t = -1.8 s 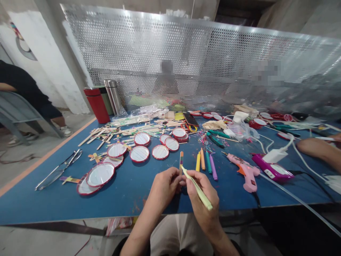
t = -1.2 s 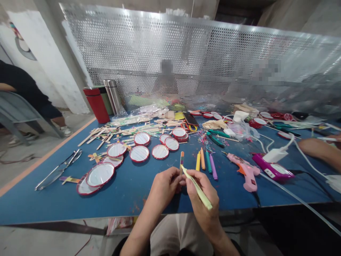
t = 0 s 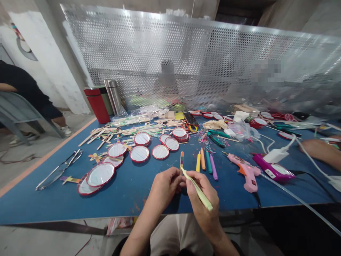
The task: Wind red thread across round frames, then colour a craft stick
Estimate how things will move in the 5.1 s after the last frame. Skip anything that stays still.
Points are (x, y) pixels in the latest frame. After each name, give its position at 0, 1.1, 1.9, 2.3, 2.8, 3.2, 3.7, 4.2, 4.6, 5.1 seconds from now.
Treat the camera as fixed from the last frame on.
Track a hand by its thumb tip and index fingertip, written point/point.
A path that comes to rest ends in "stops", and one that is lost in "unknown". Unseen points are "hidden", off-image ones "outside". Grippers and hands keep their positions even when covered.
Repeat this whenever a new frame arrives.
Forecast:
pale yellow marker: (198, 190) (200, 189) (199, 190) (199, 190) (197, 190) (198, 189) (198, 187) (200, 189) (201, 189) (204, 187)
right hand: (189, 180)/(186, 175) (191, 178)/(187, 174) (189, 179)/(186, 175) (190, 179)/(186, 175) (188, 179)/(184, 175) (189, 179)/(186, 176) (189, 178)/(186, 174) (190, 178)/(187, 174) (192, 178)/(190, 175) (196, 178)/(192, 175)

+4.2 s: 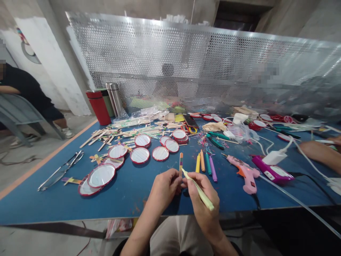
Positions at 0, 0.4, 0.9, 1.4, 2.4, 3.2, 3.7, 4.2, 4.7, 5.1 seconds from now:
pale yellow marker: (199, 190) (200, 190) (203, 188) (206, 186) (206, 195) (205, 154) (195, 178) (190, 177) stops
colour-striped wooden craft stick: (181, 168) (180, 167) (181, 167) (181, 168) (183, 172) (176, 162) stops
left hand: (181, 178)/(182, 184) (182, 177)/(181, 184) (181, 177)/(181, 183) (182, 182)/(181, 186) (182, 184)/(183, 190) (177, 169)/(178, 173) (179, 170)/(178, 176) stops
right hand: (189, 179)/(187, 175) (192, 179)/(189, 176) (195, 180)/(191, 176) (201, 177)/(194, 174) (201, 186)/(196, 186) (198, 151)/(194, 147) (187, 173)/(185, 167) (183, 173)/(179, 168) stops

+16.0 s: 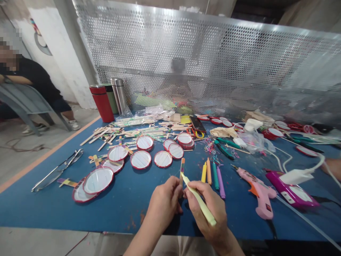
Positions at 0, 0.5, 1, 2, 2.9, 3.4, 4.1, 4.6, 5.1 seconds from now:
pale yellow marker: (198, 199) (200, 199) (200, 200) (199, 202) (200, 200) (203, 202) (200, 190) (232, 184) (227, 181)
right hand: (191, 194)/(188, 187) (191, 194)/(189, 186) (191, 194)/(189, 188) (192, 194)/(189, 190) (192, 195)/(189, 188) (194, 196)/(193, 189) (197, 188)/(192, 179) (239, 189)/(227, 178) (229, 190)/(224, 190)

